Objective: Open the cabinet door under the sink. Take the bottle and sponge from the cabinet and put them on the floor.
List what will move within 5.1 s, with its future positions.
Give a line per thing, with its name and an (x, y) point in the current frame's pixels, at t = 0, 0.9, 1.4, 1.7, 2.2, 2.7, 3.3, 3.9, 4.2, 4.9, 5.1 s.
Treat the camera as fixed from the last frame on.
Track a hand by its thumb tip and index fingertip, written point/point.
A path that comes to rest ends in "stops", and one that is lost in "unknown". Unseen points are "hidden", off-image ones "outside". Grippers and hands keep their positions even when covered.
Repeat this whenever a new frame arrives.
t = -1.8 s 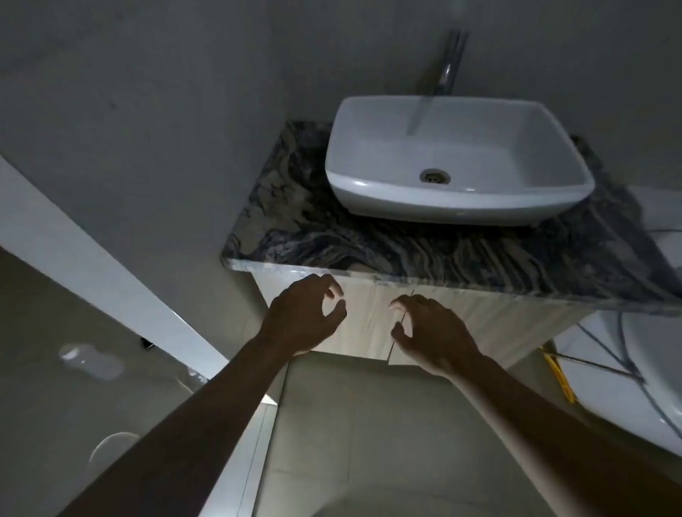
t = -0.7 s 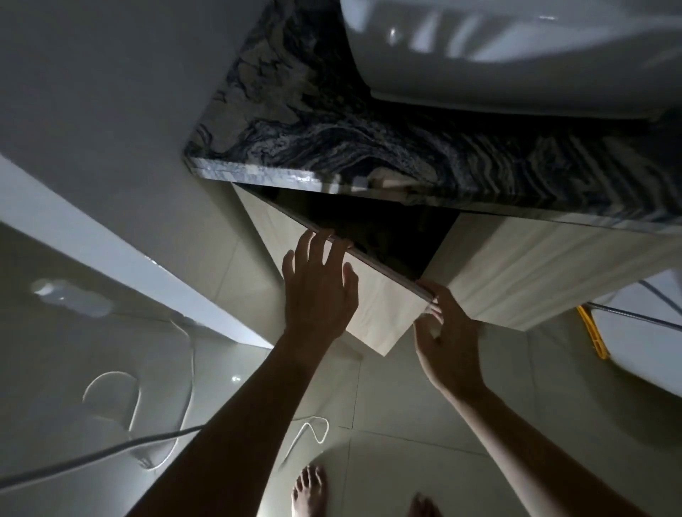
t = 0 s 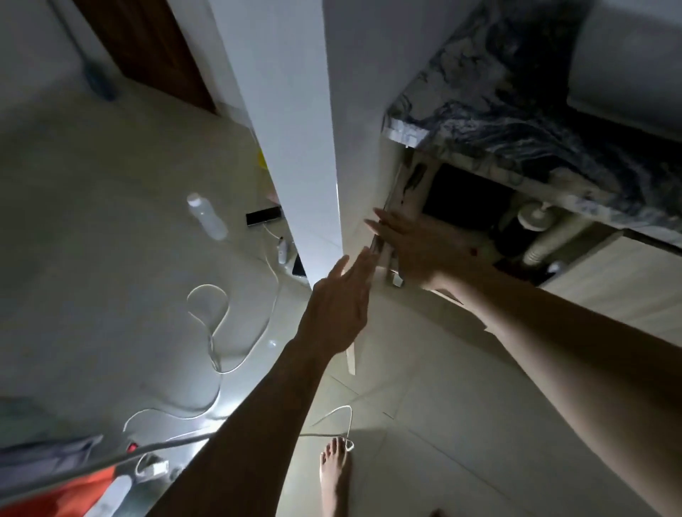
light wood cabinet door: (362, 282) (324, 246) (324, 246) (324, 246) (324, 246) (324, 246) (324, 246) (324, 246) (324, 246) hidden hidden
light wood cabinet door: (620, 288) (620, 288) outside outside outside outside outside outside stops
pale yellow square pump bottle: hidden hidden hidden hidden (610, 290) (610, 290) (610, 290) (610, 290) (610, 290) (610, 290) (596, 293)
left hand: (369, 289)/(376, 250) (569, 277)/(575, 242) (621, 281)/(618, 240) (619, 283)/(623, 255) outside outside outside outside outside (605, 305)/(601, 273) (601, 295)/(593, 266)
right hand: (405, 256)/(371, 212) (631, 316)/(678, 263) (668, 317)/outside (659, 331)/outside (599, 414)/(660, 424) outside outside outside outside (588, 350)/(584, 319) (567, 350)/(564, 322)

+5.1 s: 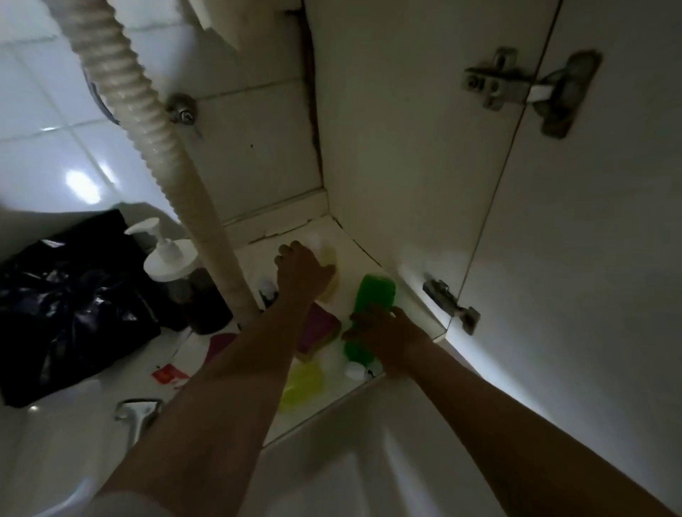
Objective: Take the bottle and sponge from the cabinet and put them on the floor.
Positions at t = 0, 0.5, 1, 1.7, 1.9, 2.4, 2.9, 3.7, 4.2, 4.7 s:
green bottle with white cap: (369, 320) (410, 311) (490, 468) (462, 434) (460, 432) (443, 451) stops
pale yellow square pump bottle: (324, 269) (341, 281) (432, 407) (410, 414) (409, 408) (398, 420) stops
small dark blue bottle: (269, 295) (269, 295) (269, 295) (269, 295) (269, 295) (272, 299) (276, 303) (369, 430) (362, 454) (357, 459)
small yellow-green pump bottle: (302, 386) (302, 386) (302, 386) (302, 386) (302, 386) (302, 386) (285, 388) (411, 469) (389, 458) (386, 459)
left hand: (333, 266)/(295, 248) (355, 281)/(317, 250) (450, 400)/(410, 350) (431, 429)/(387, 393) (423, 436)/(389, 388) (306, 309)/(286, 302) (277, 301)/(261, 284) (374, 440)/(362, 414) (368, 471)/(362, 464) (334, 409)/(320, 416)
right hand: (382, 357)/(344, 330) (397, 329)/(401, 292) (467, 443)/(465, 398) (454, 432)/(459, 390) (465, 441)/(477, 398) (334, 368)/(330, 348) (284, 400)/(278, 365) (399, 467)/(405, 425) (378, 474)/(391, 450) (385, 404)/(378, 368)

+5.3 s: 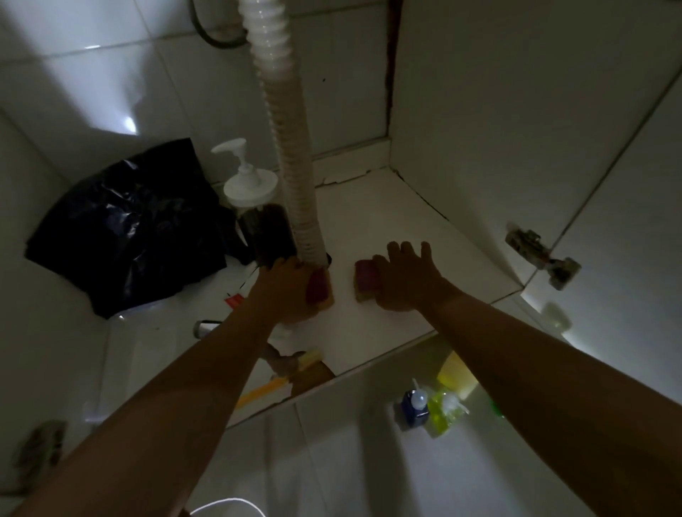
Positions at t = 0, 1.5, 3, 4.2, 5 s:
purple and yellow sponge: (311, 289) (462, 468) hidden (442, 468) (442, 468)
purple and yellow sponge: (373, 279) (503, 446) hidden (502, 448) (502, 448)
large dark bottle with white pump: (261, 213) (261, 213) (254, 222) (610, 441) (600, 456)
left hand: (328, 302)/(316, 264) (471, 448)/(461, 431) (276, 234)/(244, 198) (619, 465)/(608, 393) unknown
right hand: (378, 296)/(376, 254) (489, 424)/(503, 427) (241, 183)/(226, 159) (649, 379)/(621, 333) (626, 464)/(605, 407)

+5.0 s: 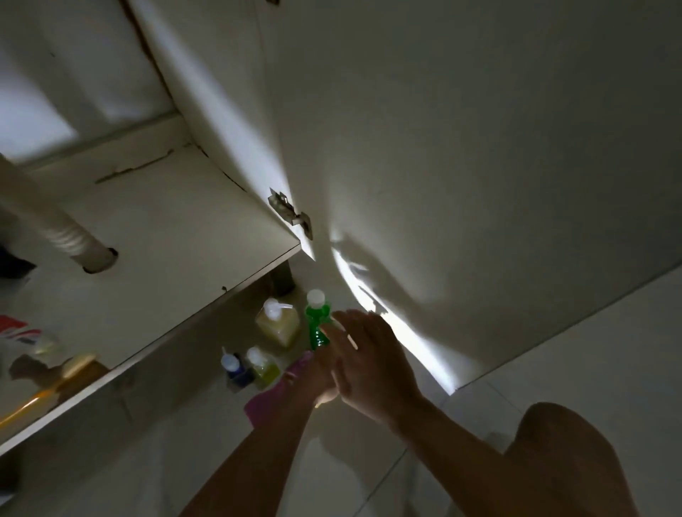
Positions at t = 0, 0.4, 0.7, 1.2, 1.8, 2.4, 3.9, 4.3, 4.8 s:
red and white toothpaste tube: (23, 334) (23, 334) (33, 339) (48, 346) (26, 349) (89, 350) (198, 446) stops
orange-yellow toothbrush: (37, 398) (37, 398) (37, 398) (19, 412) (22, 408) (115, 315) (220, 434) stops
right hand: (336, 365)/(326, 327) (251, 317)/(242, 299) (60, 318)/(49, 305) (55, 393)/(21, 378) (48, 384)/(55, 384) (109, 299)/(127, 278) (132, 371)/(137, 365) outside outside/(7, 366)

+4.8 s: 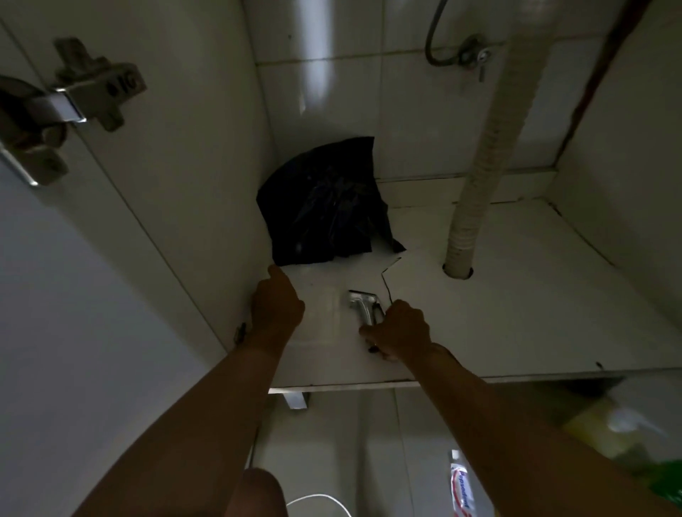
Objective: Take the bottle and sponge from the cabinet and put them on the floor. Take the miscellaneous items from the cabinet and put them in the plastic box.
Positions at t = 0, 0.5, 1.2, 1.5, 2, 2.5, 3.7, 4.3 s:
chrome bidet sprayer head: (368, 314) (481, 370) outside outside outside outside hidden hidden
clear plastic box: (309, 309) (382, 311) outside outside outside outside hidden hidden
left hand: (296, 300)/(274, 273) (376, 289)/(369, 294) outside outside outside outside (336, 231)/(296, 187) (321, 245)/(303, 229)
right hand: (360, 329)/(388, 320) (491, 397)/(500, 379) outside outside outside outside (365, 232)/(394, 200) (333, 234)/(355, 231)

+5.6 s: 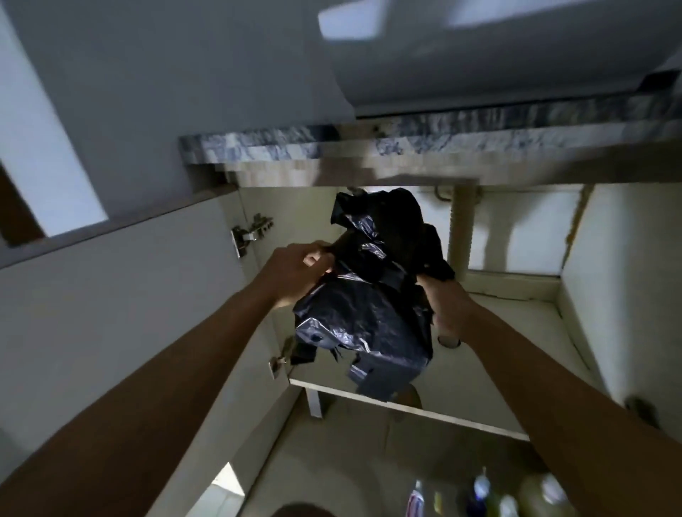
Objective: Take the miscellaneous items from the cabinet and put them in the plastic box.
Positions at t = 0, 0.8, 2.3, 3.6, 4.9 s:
black plastic bag: (371, 293) (330, 393) (318, 494) (322, 471) (322, 471)
left hand: (331, 254)/(330, 272) (330, 336)/(331, 338) (323, 456)/(321, 445) (494, 512)/(480, 504) outside
right hand: (408, 276)/(407, 268) (368, 355)/(365, 340) (343, 468)/(344, 474) outside outside

